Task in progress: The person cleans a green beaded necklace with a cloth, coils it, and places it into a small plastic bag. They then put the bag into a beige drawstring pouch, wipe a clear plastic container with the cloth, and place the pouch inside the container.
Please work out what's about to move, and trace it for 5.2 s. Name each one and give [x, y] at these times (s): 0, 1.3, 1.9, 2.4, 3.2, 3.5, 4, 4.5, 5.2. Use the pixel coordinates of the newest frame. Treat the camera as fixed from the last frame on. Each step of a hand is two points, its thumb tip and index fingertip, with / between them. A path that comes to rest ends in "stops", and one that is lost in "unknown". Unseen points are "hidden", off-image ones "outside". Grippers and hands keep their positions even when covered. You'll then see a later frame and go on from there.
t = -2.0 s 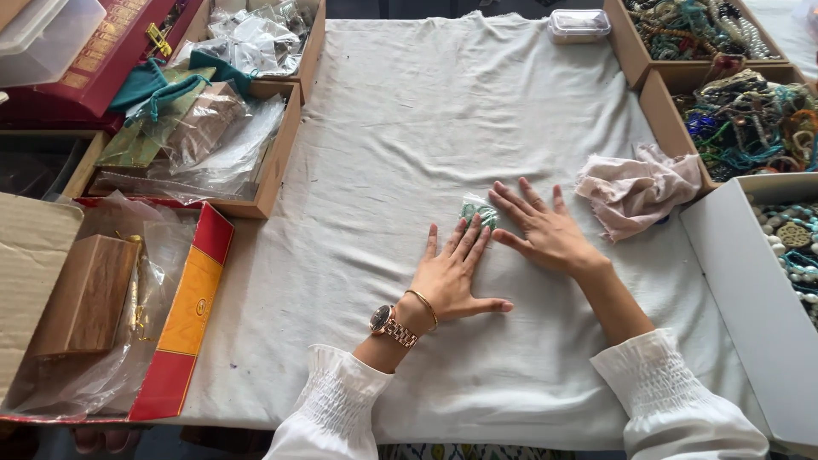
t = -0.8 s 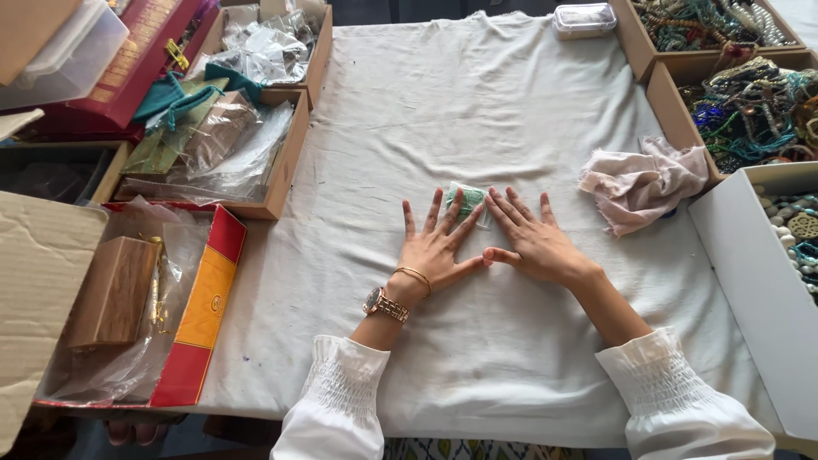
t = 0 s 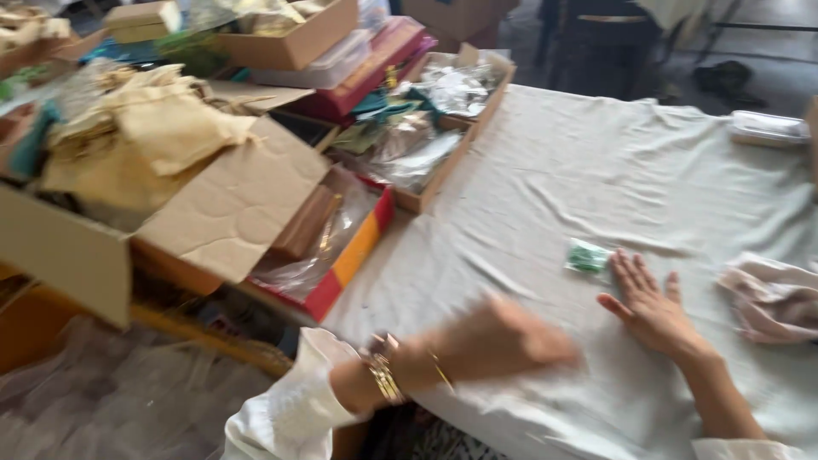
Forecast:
small clear plastic bag with green bead necklace: [588, 258] [588, 258] hidden hidden hidden hidden hidden hidden [614, 268]
beige drawstring pouch: hidden [465, 153] [603, 264] [606, 257] [610, 268] [606, 268] [613, 257] [604, 254] [557, 234]
left hand: [547, 351]/[561, 349] [461, 145]/[457, 144] [571, 221]/[571, 223] [588, 245]/[570, 214] [622, 273]/[601, 252] [643, 308]/[612, 275] [622, 282]/[608, 273] [593, 241]/[585, 240] [586, 253]/[577, 250]
right hand: [602, 299]/[617, 255] [598, 300]/[623, 254] [647, 264]/[634, 259] [654, 265]/[645, 259] [642, 267]/[640, 270] [629, 271]/[638, 282] [631, 271]/[635, 280] [631, 271]/[628, 266] [606, 288]/[634, 253]

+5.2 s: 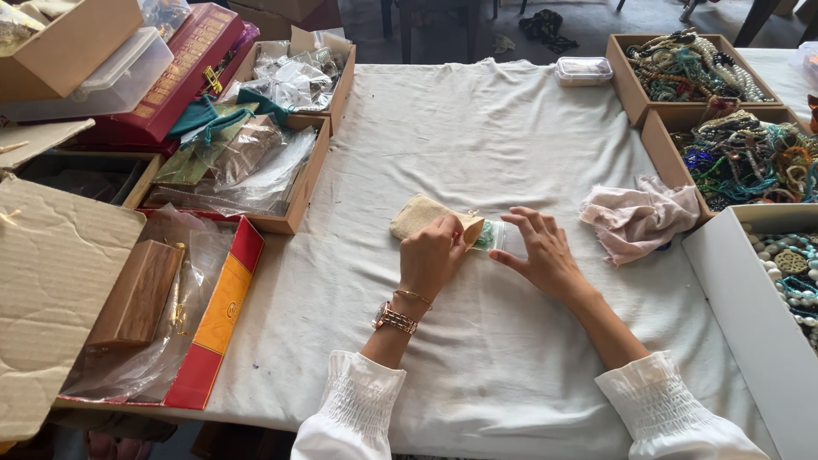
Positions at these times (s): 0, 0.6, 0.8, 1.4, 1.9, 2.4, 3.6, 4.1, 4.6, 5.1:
small clear plastic bag with green bead necklace: [491, 236] [480, 246] [478, 243] [512, 233] [509, 232] [503, 237] [489, 237] [479, 232] hidden hidden
beige drawstring pouch: [432, 221] [452, 209] [450, 207] [434, 218] [438, 222] [445, 222] [450, 223] [481, 230] [500, 220] [482, 230]
left hand: [463, 231]/[455, 231] [441, 213]/[438, 210] [438, 210]/[436, 207] [459, 228]/[456, 218] [471, 234]/[467, 218] [478, 237]/[476, 223] [476, 231]/[469, 222] [461, 212]/[454, 204] [465, 218]/[466, 205] [452, 208]/[441, 202]
right hand: [490, 259]/[503, 218] [485, 282]/[485, 243] [483, 274]/[482, 249] [528, 216]/[527, 219] [537, 213]/[531, 219] [530, 220]/[522, 225] [509, 230]/[508, 212] [516, 230]/[514, 218] [541, 210]/[541, 204] [526, 226]/[527, 214]

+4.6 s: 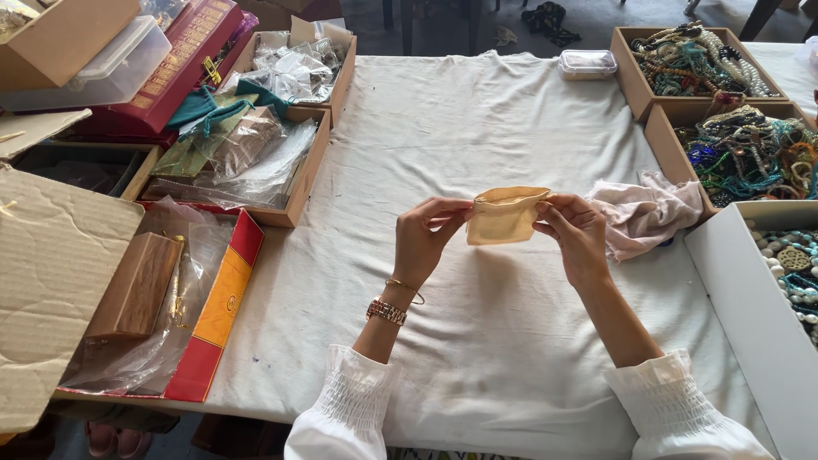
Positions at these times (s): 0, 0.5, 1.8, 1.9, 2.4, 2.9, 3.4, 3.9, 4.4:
beige drawstring pouch: [504, 216] [485, 226] [504, 230] [498, 242] [498, 243] [496, 231] stops
left hand: [469, 214]/[470, 201] [456, 204]/[445, 198] [477, 237]/[483, 233] [482, 266]/[480, 257] [499, 273]/[488, 227] [488, 238]/[474, 222] [489, 243]/[462, 210] [486, 255]/[486, 239] [477, 226]/[469, 227]
right hand: [545, 207]/[545, 200] [530, 222]/[531, 211] [534, 227]/[535, 227] [519, 246]/[526, 238] [510, 239]/[497, 222] [527, 241]/[520, 209] [521, 223]/[528, 196] [516, 228]/[509, 218] [520, 229]/[517, 214]

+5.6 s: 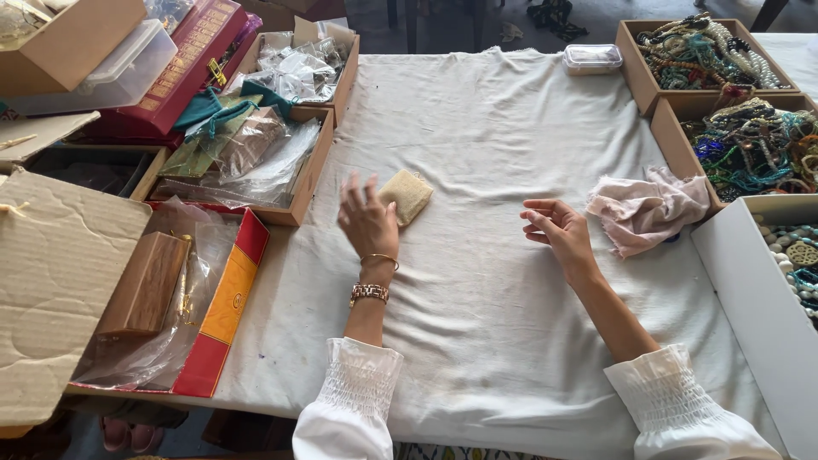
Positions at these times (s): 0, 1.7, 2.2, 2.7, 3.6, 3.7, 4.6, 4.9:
pale pink cloth: [648, 210] [705, 229] [657, 225] [632, 226] [564, 217] [551, 222] [553, 227] [558, 223]
clear hinged plastic container with orange dot: hidden hidden hidden hidden [495, 208] [492, 208] [510, 204] [511, 203]
right hand: [531, 213]/[526, 204] [620, 230]/[638, 212] [642, 243]/[658, 224] [637, 235]/[646, 207] [574, 232]/[561, 205] [561, 239]/[543, 219] [555, 245]/[544, 229] [558, 243]/[547, 231]

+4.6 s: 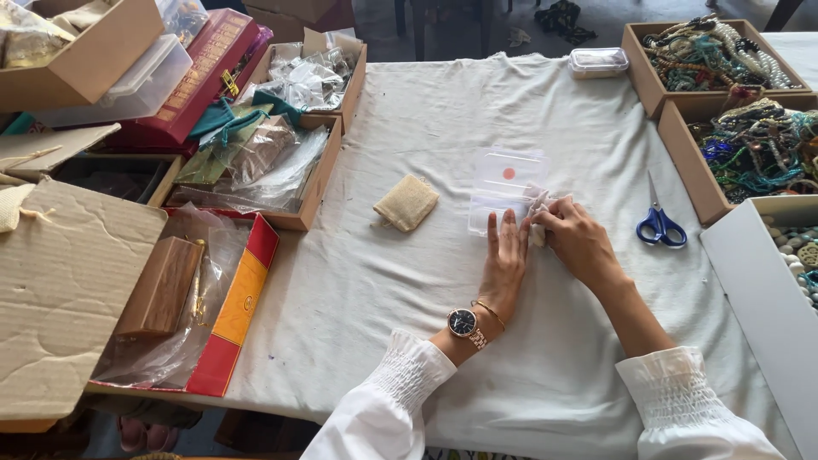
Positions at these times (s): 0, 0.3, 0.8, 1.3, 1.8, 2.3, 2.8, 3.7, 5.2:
pale pink cloth: [542, 213] [547, 209] [542, 214] [555, 227] [600, 192] [592, 189] [526, 218] [519, 239] [504, 227]
clear hinged plastic container with orange dot: [504, 194] [504, 193] [500, 195] [505, 207] [526, 214] [517, 199] [503, 239] [499, 202] [515, 204]
left hand: [515, 259]/[529, 215] [511, 259]/[532, 218] [508, 257]/[523, 223] [508, 262]/[503, 242] [487, 203]/[509, 217] [474, 197]/[498, 197] [488, 228]/[499, 231] [483, 211]/[462, 189] [524, 252]/[486, 197]
right hand: [548, 233]/[537, 218] [550, 230]/[539, 219] [541, 234]/[528, 218] [553, 244]/[538, 224] [605, 191]/[624, 172] [601, 190]/[605, 176] [520, 241]/[514, 216] [532, 244]/[526, 242] [504, 255]/[493, 244]

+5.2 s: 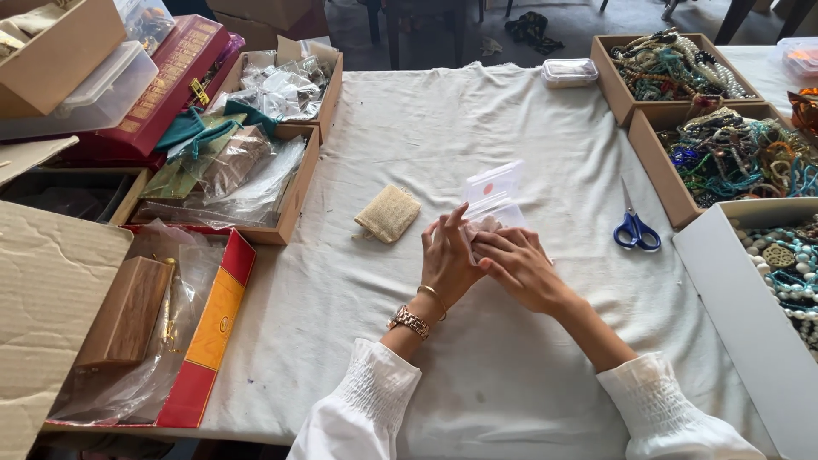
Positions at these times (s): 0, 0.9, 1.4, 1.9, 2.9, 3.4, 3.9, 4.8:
pale pink cloth: [483, 233] [497, 228] [497, 240] [505, 255] [498, 251] [494, 251] [477, 248] [486, 246]
clear hinged plastic container with orange dot: [493, 210] [507, 215] [512, 217] [507, 224] [508, 231] [507, 230] [480, 219] [480, 218]
left hand: [504, 257]/[465, 203] [501, 266]/[480, 203] [500, 261]/[487, 204] [500, 270]/[477, 201] [507, 272]/[473, 217] [504, 274]/[475, 219] [458, 219]/[445, 215] [494, 274]/[476, 221]
right hand: [485, 261]/[473, 250] [500, 251]/[480, 233] [513, 236]/[509, 229] [499, 242]/[500, 238] [498, 254]/[504, 256] [500, 253]/[507, 264] [481, 269]/[474, 257] [481, 259]/[481, 240]

